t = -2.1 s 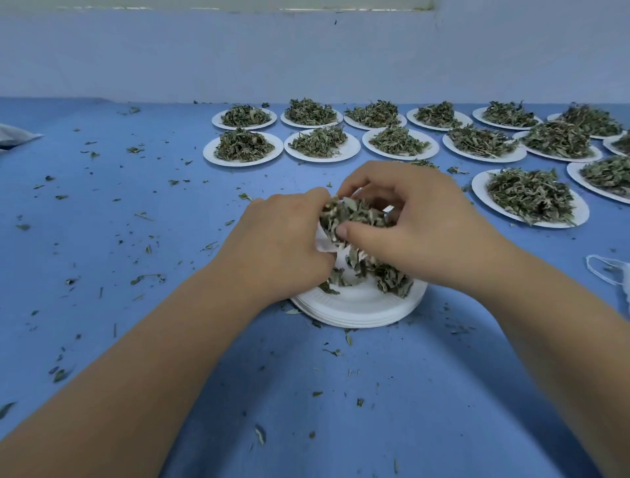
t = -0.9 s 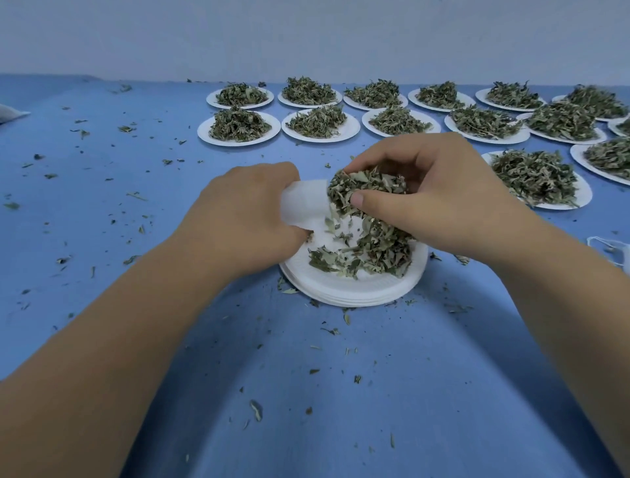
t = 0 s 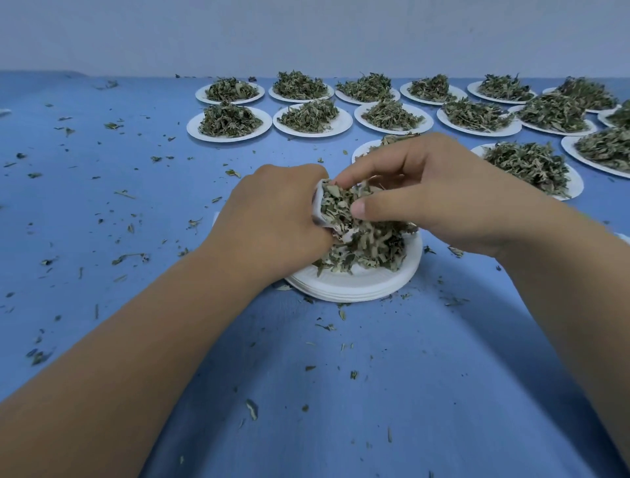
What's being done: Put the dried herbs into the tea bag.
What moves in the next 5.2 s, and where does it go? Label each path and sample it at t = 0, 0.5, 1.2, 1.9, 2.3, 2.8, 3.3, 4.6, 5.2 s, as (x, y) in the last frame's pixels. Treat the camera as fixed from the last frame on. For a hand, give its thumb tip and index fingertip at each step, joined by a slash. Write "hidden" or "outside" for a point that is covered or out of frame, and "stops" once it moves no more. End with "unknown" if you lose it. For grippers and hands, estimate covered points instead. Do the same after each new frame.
white drawstring tea bag: (319, 205) (327, 204) (310, 195) (336, 159) (335, 160) (321, 165) (316, 156) (321, 180) (331, 186)
bunch of dried green herbs: (360, 219) (360, 222) (362, 216) (355, 224) (356, 232) (350, 234) (344, 232) (348, 254) (348, 254)
left hand: (326, 219)/(309, 212) (339, 215)/(326, 201) (349, 248)/(342, 146) (325, 189)/(322, 185) (332, 201)/(329, 192) (305, 194)/(307, 184) (307, 183)/(308, 174) (299, 191)/(300, 175) (345, 198)/(324, 180)
right hand: (350, 215)/(336, 189) (339, 215)/(347, 184) (340, 196)/(345, 173) (338, 189)/(349, 180) (345, 195)/(354, 178) (322, 205)/(345, 167) (326, 191)/(326, 179) (320, 200)/(329, 186) (340, 199)/(344, 189)

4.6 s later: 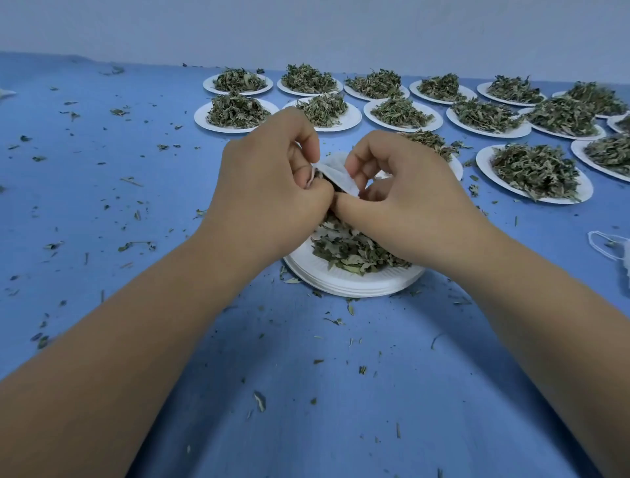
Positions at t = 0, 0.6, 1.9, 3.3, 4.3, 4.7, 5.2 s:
white drawstring tea bag: (335, 172) (345, 179) (319, 195) (315, 182) (305, 169) (304, 168) (270, 154)
left hand: (312, 183)/(315, 166) (360, 192)/(340, 172) (326, 227)/(363, 139) (333, 194)/(327, 186) (293, 185)/(284, 173) (291, 181)/(282, 168) (253, 170)/(242, 169)
right hand: (332, 192)/(343, 179) (353, 193)/(357, 183) (347, 184)/(348, 177) (350, 215)/(326, 211) (333, 182)/(346, 159) (339, 181)/(343, 153) (328, 254)/(312, 242)

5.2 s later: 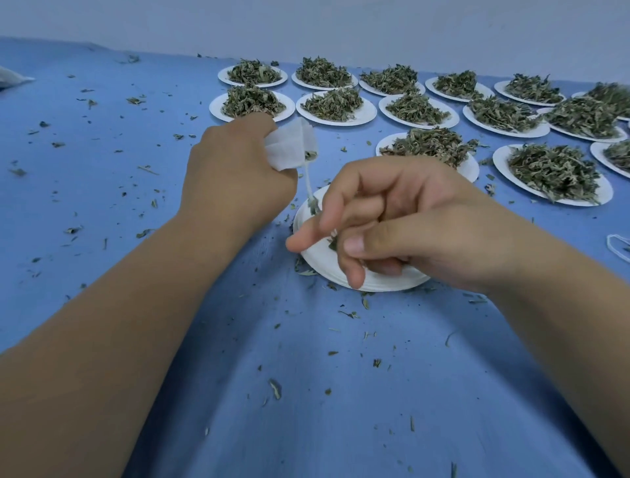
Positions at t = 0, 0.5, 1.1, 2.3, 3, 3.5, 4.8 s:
white drawstring tea bag: (288, 146) (291, 150) (313, 137) (283, 139) (308, 159) (315, 166) (316, 176)
bunch of dried green herbs: (335, 241) (335, 241) (335, 241) (335, 241) (335, 241) (363, 230) (363, 257)
left hand: (271, 161)/(261, 160) (277, 163)/(262, 165) (309, 157)/(282, 157) (264, 157)/(249, 155) (285, 170)/(282, 169) (303, 182)/(301, 175) (315, 191)/(299, 192)
right hand: (347, 246)/(333, 234) (416, 136)/(422, 118) (309, 187)/(345, 153) (325, 282)/(275, 265) (367, 206)/(353, 203) (341, 239)/(333, 207) (331, 250)/(343, 255)

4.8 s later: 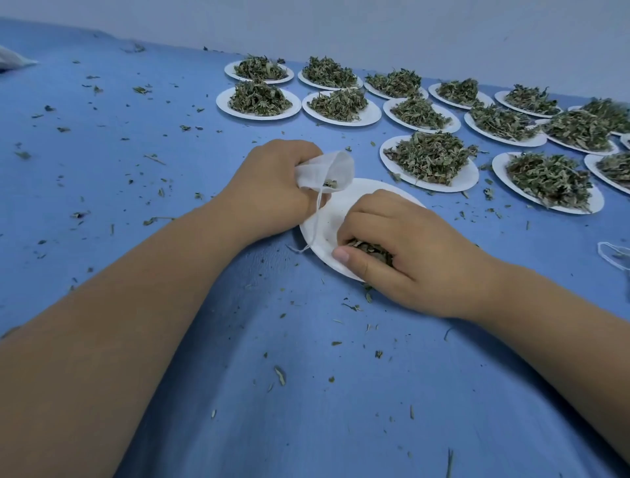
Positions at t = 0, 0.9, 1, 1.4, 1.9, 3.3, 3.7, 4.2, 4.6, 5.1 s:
white drawstring tea bag: (324, 172) (339, 177) (342, 179) (342, 186) (343, 184) (348, 198) (350, 194) (346, 190) (343, 188) (342, 187)
bunch of dried green herbs: (370, 251) (370, 178) (374, 180) (383, 198) (383, 206) (390, 190) (378, 191) (378, 207) (376, 201) (376, 207)
left hand: (322, 188)/(306, 187) (326, 183)/(314, 183) (326, 186)/(312, 185) (333, 192)/(317, 189) (335, 195)/(333, 183) (330, 205)/(335, 189) (337, 206)/(340, 190) (339, 198)/(341, 189) (330, 201)/(334, 191) (343, 199)/(340, 191)
right hand: (338, 245)/(348, 250) (369, 123)/(375, 162) (383, 144)/(374, 162) (350, 176)/(368, 157) (356, 190)/(333, 184) (375, 197)/(367, 190) (359, 197)/(376, 180) (364, 196)/(356, 187) (366, 196)/(370, 180) (370, 198)/(365, 179)

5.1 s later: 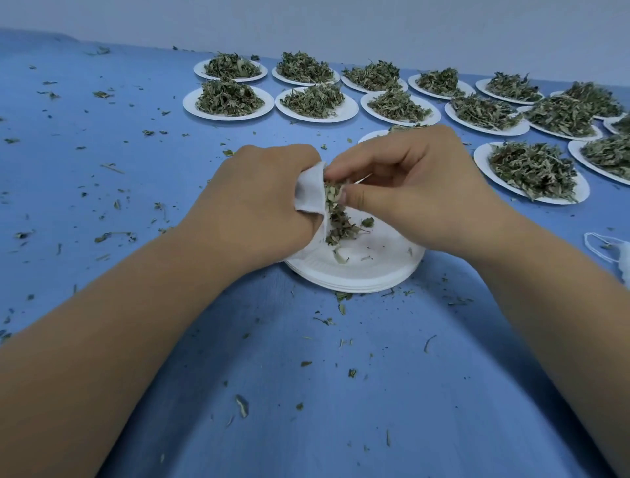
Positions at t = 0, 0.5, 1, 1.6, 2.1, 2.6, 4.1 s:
white drawstring tea bag: (310, 189) (303, 187) (316, 198) (308, 192) (290, 170) (294, 183) (274, 139)
bunch of dried green herbs: (339, 212) (336, 219) (343, 229) (343, 229) (343, 229) (352, 233) (276, 106)
left hand: (311, 202)/(308, 193) (305, 186)/(300, 194) (314, 210)/(304, 207) (307, 200)/(313, 194) (301, 176)/(299, 173) (291, 193)/(300, 183) (285, 147)/(277, 143)
right hand: (339, 200)/(331, 180) (338, 205)/(317, 183) (325, 197)/(330, 192) (340, 211)/(300, 205) (359, 172)/(337, 172) (319, 237)/(322, 226) (308, 15)/(279, 69)

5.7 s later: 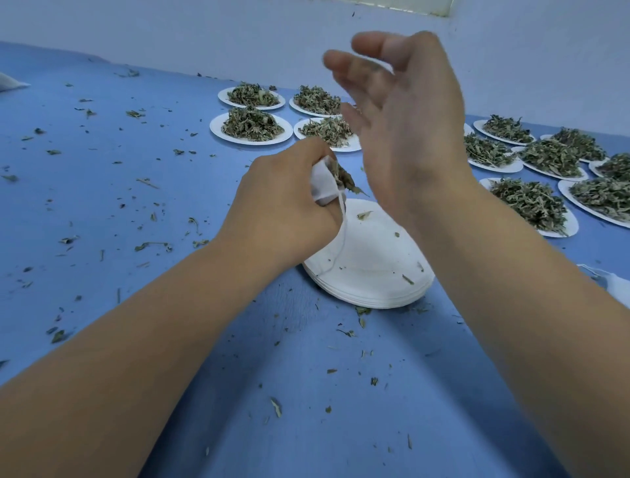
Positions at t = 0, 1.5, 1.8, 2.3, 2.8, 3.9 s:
white drawstring tea bag: (324, 182) (334, 194) (329, 192) (322, 190) (327, 198) (83, 89)
left hand: (335, 193)/(330, 168) (343, 201)/(347, 187) (329, 202)/(337, 183) (331, 204)/(321, 196) (325, 206)/(324, 207) (59, 6)/(85, 28)
right hand: (376, 57)/(347, 51) (406, 197)/(366, 187) (365, 218)/(344, 221) (336, 177)/(331, 166) (337, 160)/(312, 144) (44, 137)/(94, 71)

